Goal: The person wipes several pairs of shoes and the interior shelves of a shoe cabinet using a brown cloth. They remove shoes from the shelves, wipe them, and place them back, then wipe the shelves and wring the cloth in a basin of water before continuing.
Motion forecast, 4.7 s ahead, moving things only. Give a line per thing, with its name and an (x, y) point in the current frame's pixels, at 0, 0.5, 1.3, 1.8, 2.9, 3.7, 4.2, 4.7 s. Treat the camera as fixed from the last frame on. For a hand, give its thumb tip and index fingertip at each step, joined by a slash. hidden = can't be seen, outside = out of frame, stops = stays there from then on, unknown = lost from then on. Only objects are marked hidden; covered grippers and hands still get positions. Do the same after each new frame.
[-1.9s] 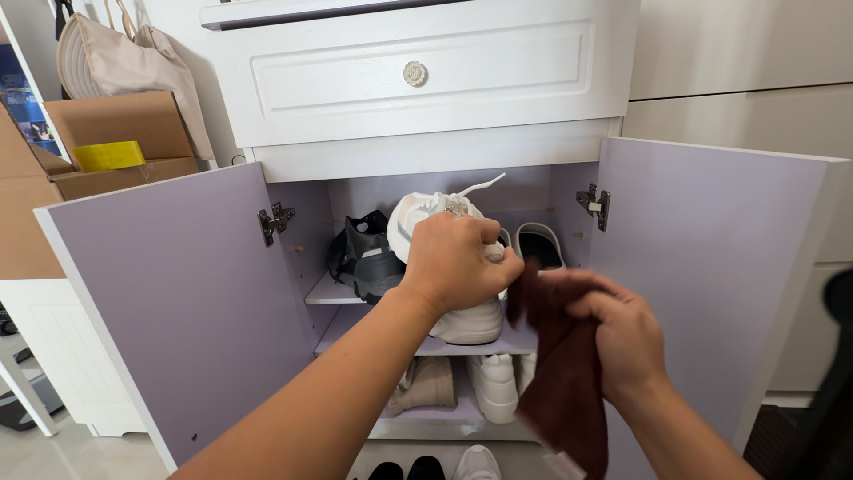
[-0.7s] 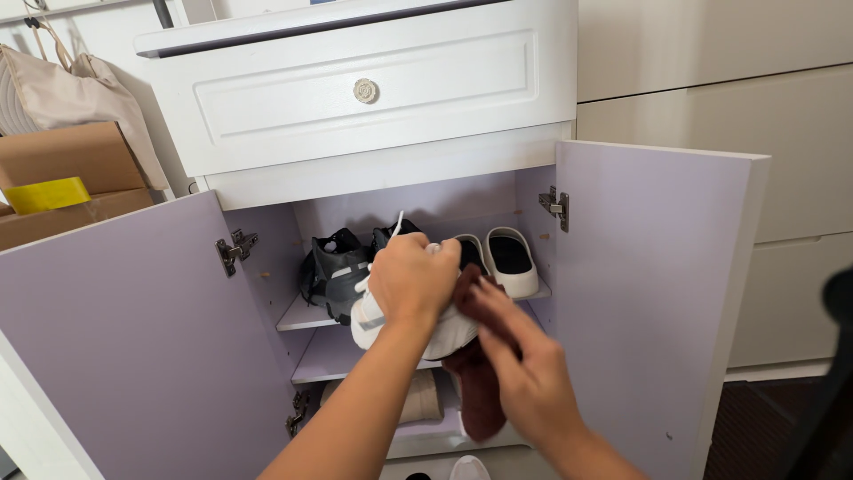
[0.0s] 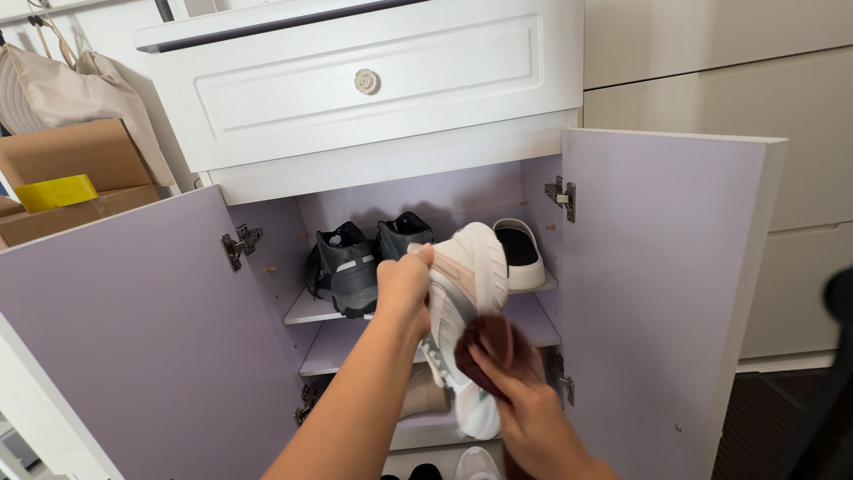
white and beige sneaker: (460, 307) (453, 315) (461, 340) (450, 331) (423, 322) (463, 359) (474, 353) (479, 355)
brown cloth: (496, 357) (490, 342) (550, 416) (532, 403) (543, 401) (535, 417) (522, 413) (522, 442)
left hand: (428, 248)/(438, 260) (424, 248)/(430, 254) (409, 289)/(424, 293) (389, 290)/(405, 292) (334, 326)/(364, 322) (409, 318)/(433, 323) (427, 321)/(445, 317) (453, 318)/(458, 336)
right hand: (499, 385)/(473, 342) (485, 340)/(478, 299) (527, 352)/(523, 331) (519, 382)/(510, 359) (554, 351)/(542, 330) (526, 360)/(517, 338) (526, 362)/(525, 332) (541, 401)/(519, 376)

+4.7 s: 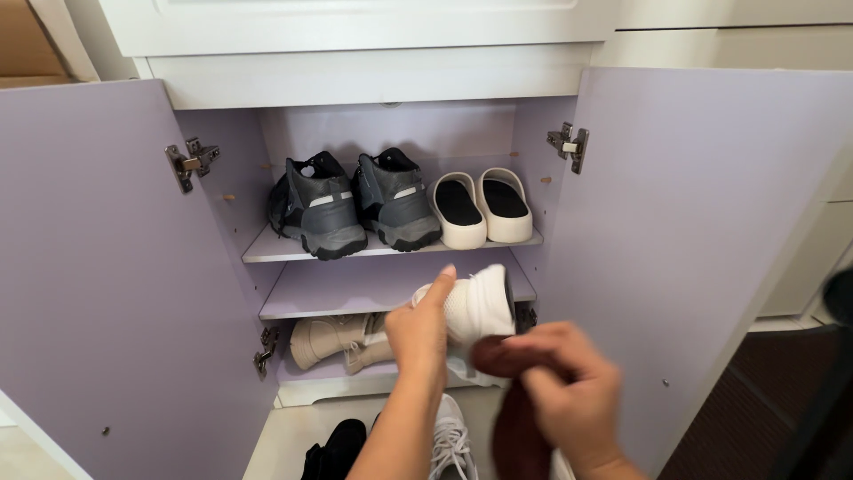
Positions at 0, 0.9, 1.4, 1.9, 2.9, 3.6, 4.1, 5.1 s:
white and beige sneaker: (469, 313) (453, 340) (458, 327) (501, 337) (475, 293) (446, 308) (445, 310) (416, 304)
brown cloth: (517, 407) (531, 356) (575, 427) (514, 471) (556, 398) (556, 351) (534, 338) (519, 397)
left hand: (445, 271)/(444, 291) (449, 294)/(459, 290) (503, 395)/(504, 372) (506, 335)/(476, 362) (462, 303)/(451, 295) (494, 339)/(492, 325) (490, 356)/(491, 336) (455, 331)/(452, 314)
right hand: (539, 365)/(518, 337) (541, 316)/(518, 305) (510, 330)/(493, 366) (493, 393)/(501, 421) (554, 312)/(562, 308) (530, 263)/(521, 251) (529, 281)/(517, 272) (549, 336)/(525, 352)

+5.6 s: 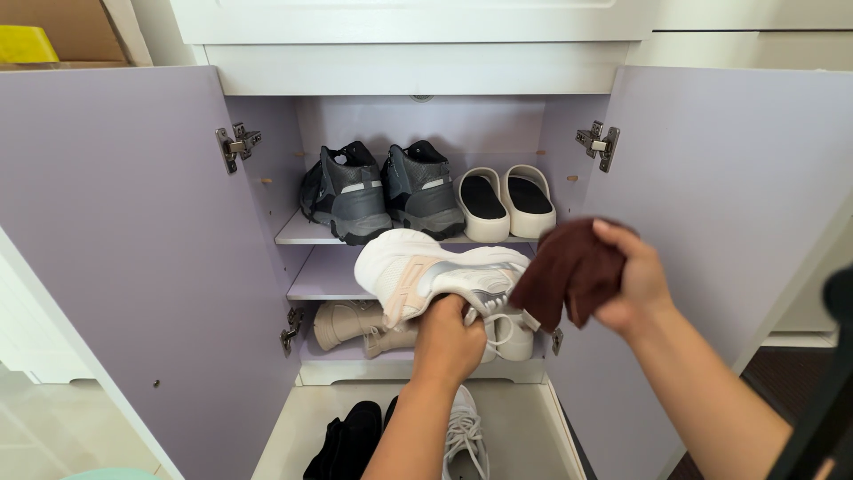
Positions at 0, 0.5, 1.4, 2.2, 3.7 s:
white and beige sneaker: (440, 277) (425, 267) (447, 271) (503, 285) (507, 276)
brown cloth: (570, 273) (509, 261) (540, 260) (543, 357) (502, 333)
left hand: (478, 316)/(479, 299) (471, 319)/(474, 302) (455, 277)/(454, 269) (468, 289)/(488, 281) (498, 236)/(508, 238)
right hand: (589, 232)/(568, 232) (506, 265)/(491, 250) (540, 276)/(533, 237) (539, 357)/(544, 325) (477, 298)/(523, 283)

